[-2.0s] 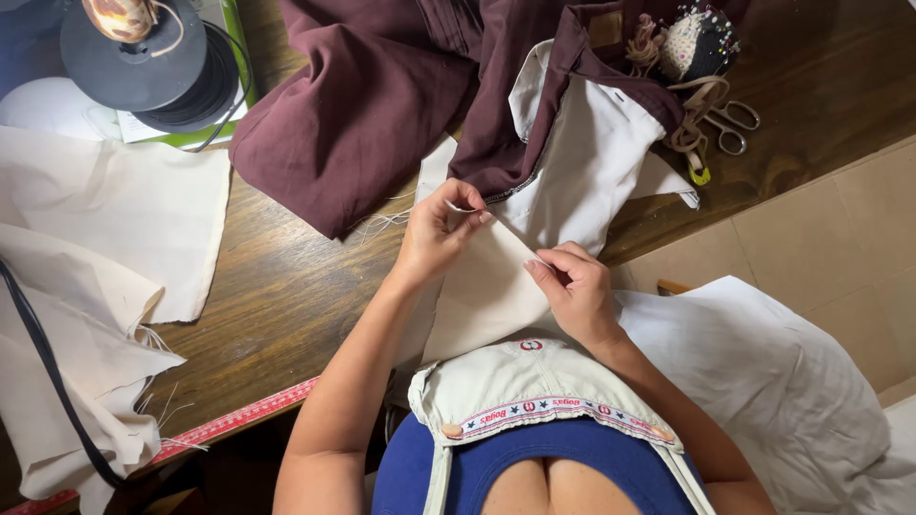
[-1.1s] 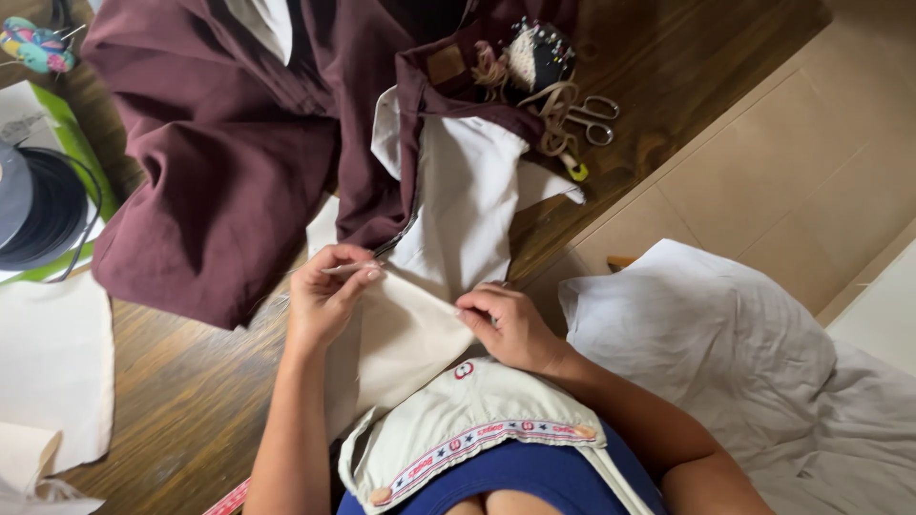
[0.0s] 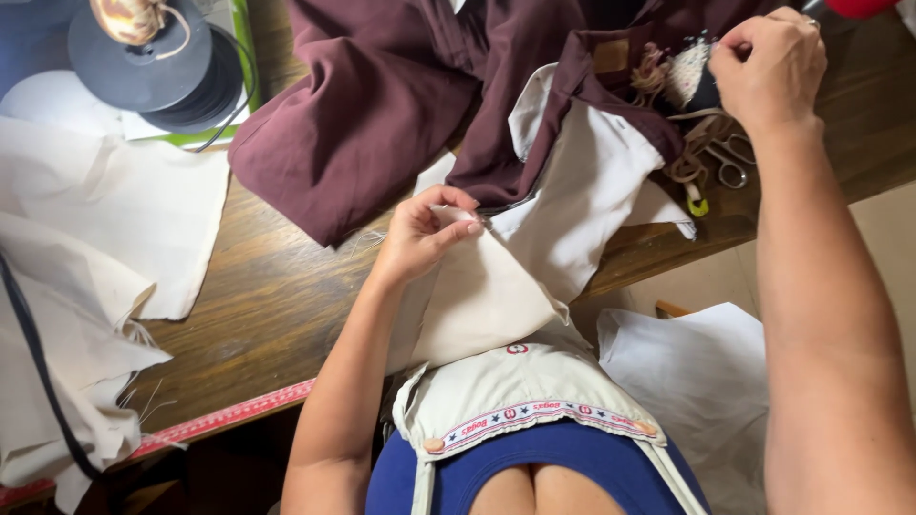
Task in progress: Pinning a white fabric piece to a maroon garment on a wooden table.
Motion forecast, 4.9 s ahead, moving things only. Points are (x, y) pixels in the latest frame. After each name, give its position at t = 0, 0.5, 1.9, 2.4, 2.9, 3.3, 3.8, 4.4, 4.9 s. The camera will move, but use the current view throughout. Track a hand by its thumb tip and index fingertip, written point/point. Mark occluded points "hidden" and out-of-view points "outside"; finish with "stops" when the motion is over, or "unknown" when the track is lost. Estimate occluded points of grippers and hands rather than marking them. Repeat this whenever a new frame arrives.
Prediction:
cream-white fabric piece: (479, 298) (466, 297) (458, 297) (459, 295) (458, 303) stops
ball-head sewing pin: hidden (516, 252) hidden (501, 228) hidden hidden hidden hidden (498, 234)
left hand: (480, 227)/(472, 209) (480, 229)/(473, 199) (483, 229)/(485, 218) (481, 224)/(485, 219) (483, 233)/(486, 212) (477, 233)/(483, 221) (480, 238)/(493, 235) (488, 245)/(497, 222) (489, 242)/(499, 209)
right hand: (726, 43)/(721, 41) (524, 251)/(522, 251) (499, 261)/(513, 250) (511, 216)/(524, 225) (496, 249)/(511, 237) (507, 269)/(513, 264) (523, 272)/(521, 270) (521, 263)/(536, 244) (507, 223)/(519, 229)

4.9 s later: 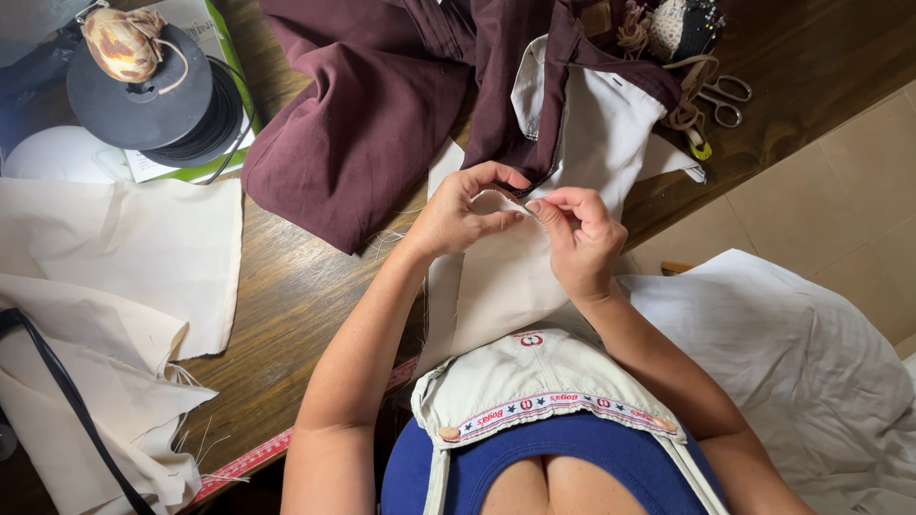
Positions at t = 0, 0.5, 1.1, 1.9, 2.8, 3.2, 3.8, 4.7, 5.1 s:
ball-head sewing pin: (528, 207) (530, 201) (549, 202) hidden (537, 201) (535, 202) (546, 206) stops
right hand: (536, 195)/(549, 199) (537, 189)/(552, 192) (554, 192)/(573, 187) (559, 247)/(559, 246) (546, 197)/(560, 190) (548, 199)/(561, 192) (552, 203)/(561, 206) (565, 207)/(579, 217) (555, 207)/(571, 219)

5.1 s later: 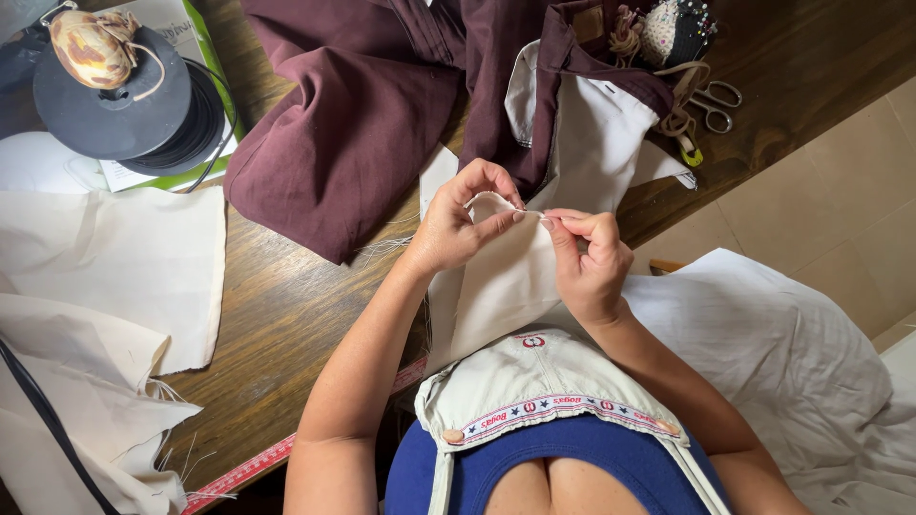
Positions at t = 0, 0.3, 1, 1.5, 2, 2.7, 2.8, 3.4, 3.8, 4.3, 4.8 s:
cream-white fabric piece: (504, 280) (503, 283) (544, 252) (540, 240) (621, 217) (600, 254) (600, 256) (587, 246) (572, 251) (587, 252) (589, 249)
maroon garment with white lining: (438, 90) (438, 90) (444, 83) (453, 70) (471, 33) (453, 65) stops
ball-head sewing pin: (540, 215) (527, 217) (594, 182) (589, 156) (603, 115) (567, 197) (566, 203) (557, 194) hidden hidden hidden
left hand: (524, 215)/(514, 195) (527, 221)/(517, 202) (592, 179)/(587, 150) (567, 151)/(561, 137) (583, 124)/(560, 74) (567, 217)/(577, 185) (565, 219)/(576, 185) (558, 208)/(564, 176) (564, 203)/(575, 170) (581, 197)/(596, 183) (582, 203)/(593, 182)
right hand: (550, 217)/(567, 229) (534, 218)/(552, 229) (591, 180)/(609, 182) (595, 228)/(616, 227) (660, 164)/(660, 161) (638, 250)/(675, 230) (638, 256)/(670, 239) (633, 245)/(641, 226) (587, 241)/(589, 231) (618, 272)/(629, 286) (610, 249)/(625, 249)

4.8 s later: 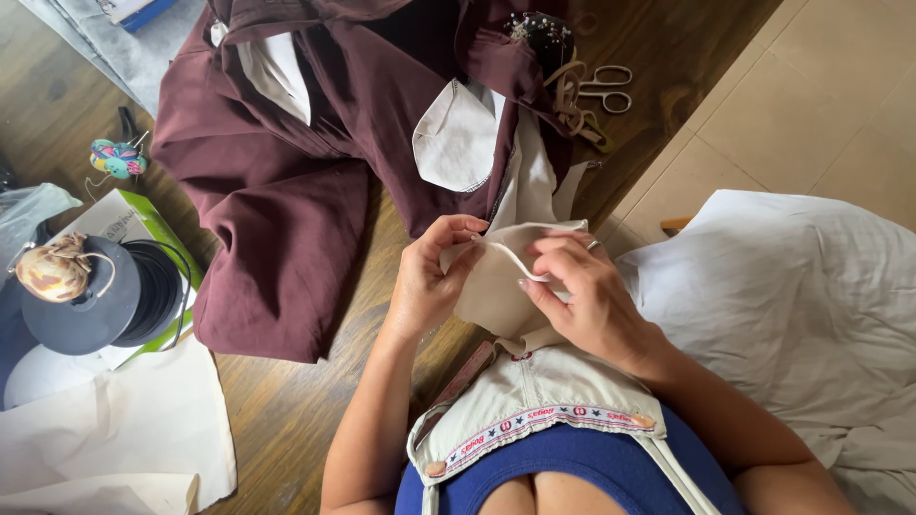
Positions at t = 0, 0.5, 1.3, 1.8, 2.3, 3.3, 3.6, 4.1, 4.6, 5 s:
cream-white fabric piece: (504, 286) (518, 288) (531, 290) (535, 288) (548, 294) (544, 272) (539, 273) (528, 272) (515, 290) (518, 288)
ball-head sewing pin: hidden hidden hidden hidden hidden hidden (538, 25) (531, 119) (523, 228) (523, 227)
left hand: (482, 248)/(483, 227) (495, 268)/(490, 243) (507, 271)/(499, 247) (502, 268)/(493, 242) (537, 251)/(522, 249) (513, 237)/(517, 234) (512, 238)/(510, 240) (504, 232)/(508, 230) (508, 241)/(515, 245) (507, 248)/(513, 247)
right hand: (524, 278)/(537, 274) (539, 251)/(538, 245) (549, 236)/(570, 241) (547, 238)/(574, 245) (549, 238)/(579, 242) (544, 209)/(552, 199) (537, 35)/(543, 11) (594, 123)/(542, 178) (535, 219)/(539, 223) (529, 213)/(534, 217)

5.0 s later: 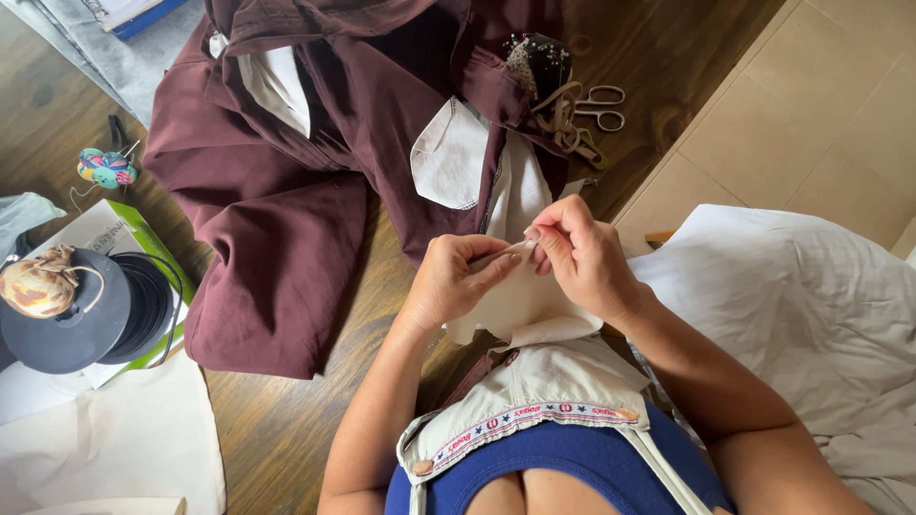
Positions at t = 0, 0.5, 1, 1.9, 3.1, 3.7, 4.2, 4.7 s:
cream-white fabric piece: (522, 300) (533, 302) (538, 301) (521, 289) (541, 299) (542, 305) (541, 303) (532, 305)
ball-head sewing pin: (528, 240) (517, 229) (520, 233) (507, 235) (497, 240) hidden hidden hidden
left hand: (512, 261)/(517, 260) (515, 272)/(519, 257) (511, 270)/(515, 256) (517, 249)/(515, 244) (514, 255)/(514, 251) (524, 278)/(515, 272) (529, 272)/(525, 272) (525, 261)/(526, 261)
right hand: (534, 227)/(539, 230) (519, 229)/(521, 231) (516, 243)/(510, 200) (550, 340)/(569, 352) (564, 281)/(587, 248) (557, 238)/(553, 233) (573, 248)/(571, 240) (571, 276)/(574, 273)

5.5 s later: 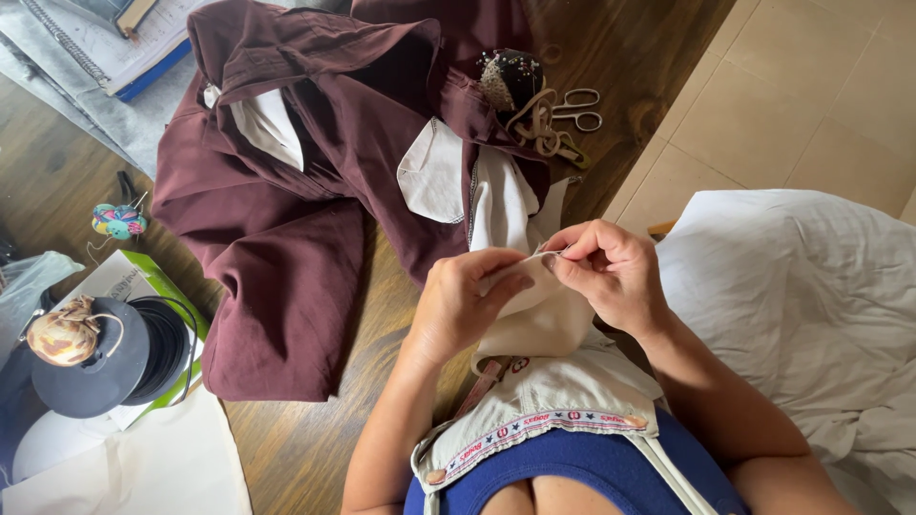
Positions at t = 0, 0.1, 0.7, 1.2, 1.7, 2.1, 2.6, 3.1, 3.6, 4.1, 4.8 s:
cream-white fabric piece: (537, 310) (542, 315) (538, 308) (532, 302) (535, 289) (526, 287) (528, 286) (528, 296) (531, 303) (526, 305) (537, 304)
ball-head sewing pin: hidden hidden hidden hidden hidden (494, 74) (510, 144) (535, 246) (529, 248) (522, 255) (512, 250)
left hand: (527, 280)/(527, 261) (530, 282)/(530, 269) (526, 285)/(518, 273) (526, 275)/(518, 276) (516, 269)/(508, 266) (511, 260)/(512, 261) (511, 259)/(512, 260) (523, 270)/(521, 259) (526, 277)/(523, 266) (526, 272)/(520, 263) (546, 281)/(541, 276)
right hand: (550, 260)/(563, 262) (547, 261)/(562, 263) (547, 260)/(561, 256) (550, 261)/(563, 255) (533, 154)/(538, 149) (500, 89)/(495, 64) (526, 157)/(543, 153) (542, 235)/(542, 232) (532, 231)/(539, 231) (531, 246)/(530, 244) (513, 251)/(516, 256)

